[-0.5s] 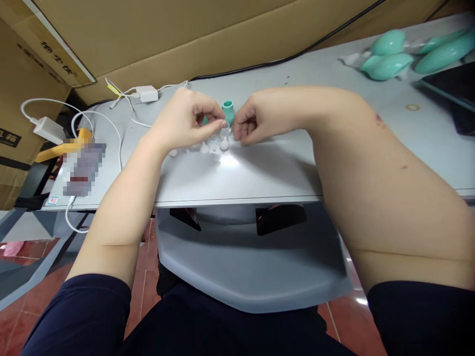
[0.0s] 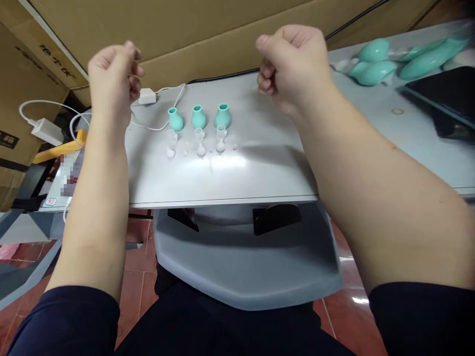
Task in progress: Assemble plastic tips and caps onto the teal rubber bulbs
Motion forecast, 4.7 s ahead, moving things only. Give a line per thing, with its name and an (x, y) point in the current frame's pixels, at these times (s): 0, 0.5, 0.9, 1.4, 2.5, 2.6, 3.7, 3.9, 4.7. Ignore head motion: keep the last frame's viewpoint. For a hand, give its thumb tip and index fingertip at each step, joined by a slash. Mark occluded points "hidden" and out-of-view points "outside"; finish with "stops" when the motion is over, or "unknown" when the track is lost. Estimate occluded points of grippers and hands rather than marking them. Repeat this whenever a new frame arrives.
white cone nozzle tip: (171, 152) (171, 152) (171, 152) (172, 144) (181, 101) (184, 102) (186, 102) (188, 103) (188, 108)
left hand: (152, 38)/(139, 59) (180, 99)/(162, 111) (172, 153)/(169, 146) (175, 145)/(169, 143) (188, 104)/(171, 105) (185, 104)/(170, 107) (190, 105)/(186, 100) (191, 107)/(186, 102) (192, 112)/(184, 108)
right hand: (253, 38)/(275, 52) (201, 114)/(206, 113) (192, 148)/(185, 152) (183, 155)/(186, 159) (186, 102)/(197, 94) (186, 101)/(198, 93) (183, 99)/(195, 99) (185, 103)/(196, 98) (182, 106)/(194, 102)

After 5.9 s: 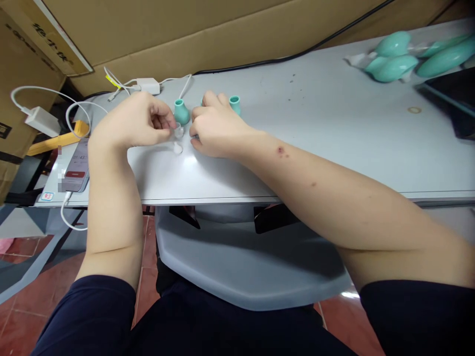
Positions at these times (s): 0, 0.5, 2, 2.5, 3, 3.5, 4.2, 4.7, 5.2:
clear plastic connector tube: (178, 132) (182, 126) (192, 97) (194, 98) (199, 99) (200, 100) (200, 102) (204, 86) (205, 84)
small white round cap: hidden hidden hidden hidden (200, 97) hidden hidden (204, 82) (207, 80)
left hand: (173, 136)/(173, 134) (184, 131)/(185, 127) (200, 95)/(197, 82) (202, 98)/(199, 82) (200, 93)/(206, 75) (201, 98)/(204, 97) (201, 98)/(202, 96) (192, 76)/(183, 70) (183, 115)/(182, 109)
right hand: (185, 148)/(201, 140) (191, 132)/(191, 138) (193, 92)/(199, 94) (186, 99)/(203, 98) (201, 104)/(194, 94) (201, 104)/(195, 108) (192, 103)/(193, 109) (211, 93)/(199, 89) (212, 90)/(201, 85)

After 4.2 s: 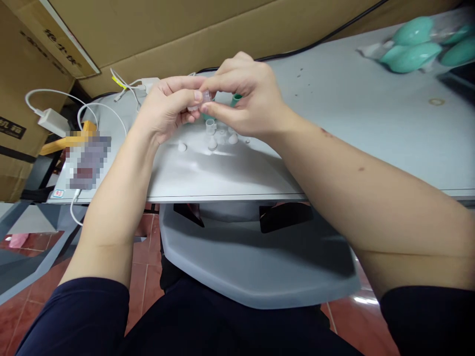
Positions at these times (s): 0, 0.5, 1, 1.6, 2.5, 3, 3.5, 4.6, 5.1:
teal rubber bulb: (185, 116) (185, 116) (184, 110) (186, 99) (184, 101) (184, 106) (184, 102) (176, 99) (180, 100)
white cone nozzle tip: (183, 146) (183, 146) (183, 146) (183, 146) (183, 146) (183, 146) (183, 146) (183, 146) (196, 126)
clear plastic connector tube: (203, 100) (207, 84) (208, 82) (211, 74) (207, 93) (207, 100) (207, 96) (193, 88) (195, 91)
small white round cap: hidden (207, 79) (209, 78) (214, 66) (208, 90) hidden hidden hidden hidden
left hand: (203, 96)/(205, 94) (194, 75)/(186, 69) (187, 114)/(185, 108) (198, 101)/(197, 87) (200, 106)/(198, 101) (200, 113)/(199, 104) (203, 106)/(205, 99) (193, 98)/(191, 93) (202, 99)/(192, 96)
right hand: (195, 101)/(196, 107) (213, 90)/(202, 87) (215, 88)/(203, 83) (217, 78)/(207, 75) (216, 99)/(203, 99) (211, 105)/(200, 106) (213, 102)/(201, 107) (187, 139)/(184, 138) (185, 142)/(187, 152)

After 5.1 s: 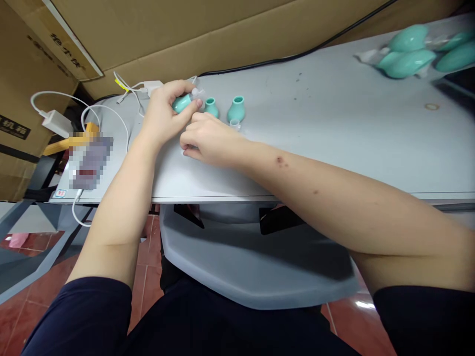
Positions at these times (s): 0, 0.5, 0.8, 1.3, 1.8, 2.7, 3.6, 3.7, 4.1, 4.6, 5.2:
white cone nozzle tip: (196, 129) (216, 102) (217, 86) (211, 89) (211, 89) (211, 99) (211, 87) (199, 78) (172, 72) (175, 83) (176, 82)
clear plastic connector tube: (197, 94) (196, 94) (197, 95) (198, 95) (199, 95) (200, 100) (198, 93) (190, 91) (177, 89) (178, 97) (178, 97)
left hand: (204, 101)/(194, 99) (203, 105)/(197, 98) (205, 105)/(197, 100) (205, 104)/(200, 98) (209, 103)/(207, 97) (207, 112)/(204, 104) (203, 100)/(203, 99) (200, 97)/(195, 95) (188, 86)/(169, 86) (189, 103)/(174, 93) (196, 99)/(189, 89)
right hand: (187, 144)/(188, 154) (218, 88)/(212, 90) (217, 74)/(219, 76) (201, 68)/(218, 81) (202, 71)/(215, 83) (207, 87)/(210, 94) (208, 94)/(208, 80) (207, 98)/(205, 67) (213, 97)/(203, 88) (221, 105)/(206, 109) (222, 126)/(220, 129)

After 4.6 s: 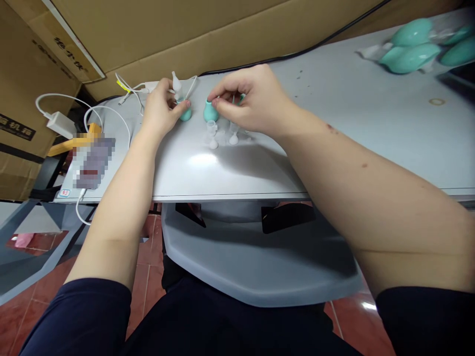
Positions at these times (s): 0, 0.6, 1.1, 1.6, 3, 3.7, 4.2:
white cone nozzle tip: (213, 143) (213, 143) (213, 143) (211, 142) (207, 89) (210, 93) (210, 95)
left hand: (189, 103)/(175, 93) (196, 98)/(189, 88) (214, 144)/(206, 139) (217, 145)/(204, 141) (203, 91)/(191, 95) (208, 92)/(200, 88) (208, 98)/(206, 92)
right hand: (221, 104)/(206, 108) (223, 124)/(221, 127) (230, 143)/(220, 139) (224, 137)/(228, 139) (207, 86)/(215, 84) (206, 92)/(215, 90) (210, 101)/(217, 87)

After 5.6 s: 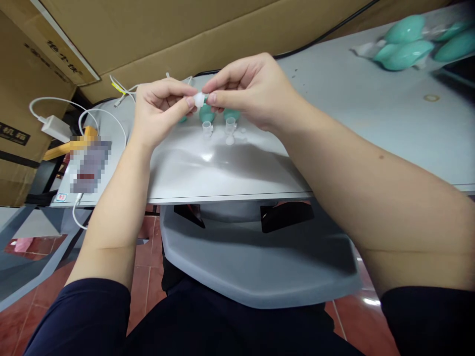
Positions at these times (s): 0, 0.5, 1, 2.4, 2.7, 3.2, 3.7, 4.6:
white cone nozzle tip: (199, 100) (203, 141) (202, 145) stops
clear plastic connector tube: (207, 129) (207, 129) (208, 130) (195, 100) (193, 99) (198, 99) stops
left hand: (202, 101)/(196, 96) (206, 141)/(204, 141) (206, 126)/(199, 122) (199, 87)/(196, 85) (201, 86)/(196, 81) (205, 90)/(202, 79) (205, 93)/(199, 75) (208, 96)/(202, 86)
right hand: (204, 101)/(204, 93) (218, 128)/(220, 129) (216, 136)/(228, 132) (212, 96)/(209, 99) (206, 90)/(208, 93) (205, 94)/(206, 96) (204, 93)/(205, 96) (200, 102)/(213, 99)

